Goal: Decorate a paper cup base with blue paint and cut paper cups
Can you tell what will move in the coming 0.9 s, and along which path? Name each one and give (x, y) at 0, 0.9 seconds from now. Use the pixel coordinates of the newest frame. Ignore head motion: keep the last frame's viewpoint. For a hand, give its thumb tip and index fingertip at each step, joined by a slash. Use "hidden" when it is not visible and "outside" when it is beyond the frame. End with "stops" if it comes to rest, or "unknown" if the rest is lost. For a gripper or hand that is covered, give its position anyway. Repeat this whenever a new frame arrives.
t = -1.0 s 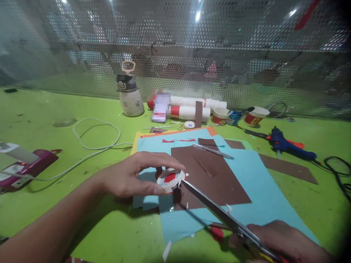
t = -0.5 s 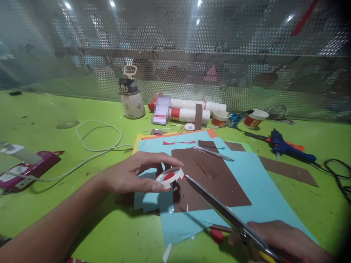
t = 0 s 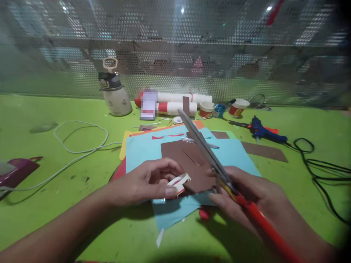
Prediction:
scissors with red and yellow handles: (225, 179) (209, 172)
left hand: (179, 193)/(185, 178) (181, 200)/(188, 181)
right hand: (207, 192)/(205, 183) (194, 184)/(192, 174)

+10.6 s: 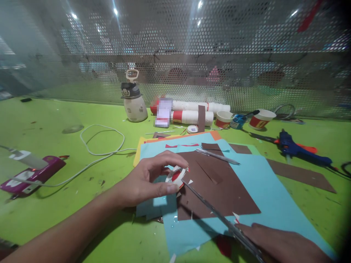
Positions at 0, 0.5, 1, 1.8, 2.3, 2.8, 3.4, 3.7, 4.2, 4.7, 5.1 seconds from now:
scissors with red and yellow handles: hidden hidden (229, 203) (223, 207) stops
round cut-off paper cup base: (177, 178) (176, 177) (177, 172) (190, 209) (193, 208) (189, 198) (180, 175) (181, 172) (121, 134) (132, 140) (131, 139)
left hand: (181, 191)/(191, 171) (180, 185)/(187, 170) (176, 173)/(185, 161) (195, 226)/(210, 195) (194, 225)/(209, 198) (188, 208)/(198, 183) (175, 159)/(192, 166) (176, 160)/(187, 167) (128, 133)/(125, 129) (134, 132)/(132, 128) (129, 117)/(128, 113)

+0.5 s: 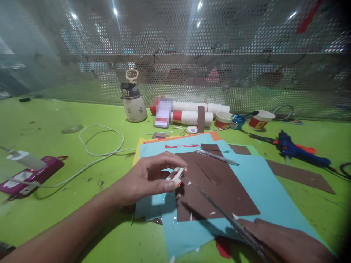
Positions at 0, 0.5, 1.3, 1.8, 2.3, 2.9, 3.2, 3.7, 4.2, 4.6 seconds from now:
scissors with red and yellow handles: hidden (229, 204) (222, 208) stops
round cut-off paper cup base: (175, 178) (176, 173) (189, 210) (192, 210) (189, 199) (179, 176) (181, 173) (120, 134) (131, 140) (131, 139)
left hand: (179, 186)/(187, 171) (175, 175)/(185, 162) (195, 227)/(209, 197) (194, 227)/(208, 199) (188, 210)/(198, 184) (174, 160)/(192, 167) (175, 161)/(186, 168) (127, 134)/(125, 130) (133, 133)/(132, 129) (129, 118)/(127, 113)

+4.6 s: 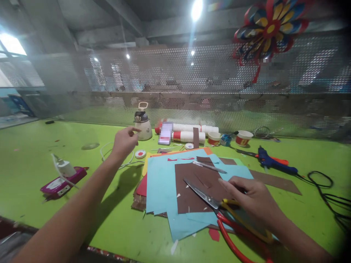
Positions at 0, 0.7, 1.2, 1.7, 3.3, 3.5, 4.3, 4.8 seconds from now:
red and white paper cup: hidden hidden hidden hidden (210, 138) (211, 137) (217, 136) (175, 166)
left hand: (143, 136)/(141, 133) (182, 187)/(180, 193) (183, 191)/(178, 199) (184, 193)/(179, 202) (183, 192)/(179, 200) (183, 192)/(179, 200) (184, 191)/(181, 200) (179, 166)/(173, 158)
right hand: (222, 182)/(230, 198) (221, 174)/(221, 170) (223, 164)/(223, 159) (225, 153)/(226, 150) (204, 129)/(204, 130) unknown

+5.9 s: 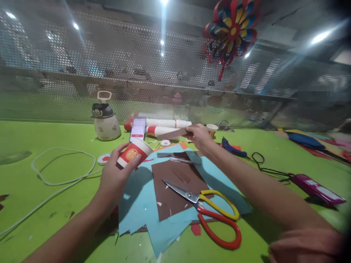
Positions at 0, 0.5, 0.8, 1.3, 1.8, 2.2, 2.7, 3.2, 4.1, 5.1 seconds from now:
red and white paper cup: (134, 154) (142, 161) (146, 163) (146, 162) (145, 162) (145, 162) (150, 167) (156, 174) (141, 158) (155, 169)
short brown paper strip: (173, 134) (176, 157) (174, 157) (176, 146) (172, 149) (183, 154) stops
left hand: (141, 154)/(130, 145) (148, 161)/(141, 152) (153, 164)/(145, 154) (152, 163)/(145, 153) (152, 163)/(145, 153) (152, 163)/(144, 153) (154, 165)/(149, 157) (160, 175)/(155, 165) (142, 156)/(140, 152) (157, 168)/(156, 159)
right hand: (182, 125)/(183, 123) (189, 151)/(189, 147) (185, 157)/(185, 152) (185, 147)/(184, 144) (182, 148)/(179, 144) (183, 148)/(181, 144) (191, 153)/(189, 149) (194, 146)/(193, 142) (158, 158)/(158, 153) (267, 233)/(257, 229)

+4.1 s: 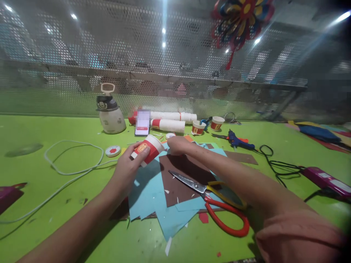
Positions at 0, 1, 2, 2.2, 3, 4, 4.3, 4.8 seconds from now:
scissors with red and yellow handles: (202, 190) (202, 190) (223, 177) (223, 179) (220, 185) (216, 186) (218, 188) (219, 189)
red and white paper cup: (148, 150) (162, 160) (158, 153) (155, 149) (169, 156) (168, 161) stops
left hand: (150, 147)/(147, 143) (166, 158)/(163, 150) (159, 154)/(154, 148) (157, 151)/(151, 141) (170, 151)/(165, 139) (169, 153)/(166, 142) (169, 152)/(166, 143) (167, 150)/(165, 142)
right hand: (164, 150)/(164, 145) (279, 223)/(267, 219) (234, 197)/(218, 176) unknown

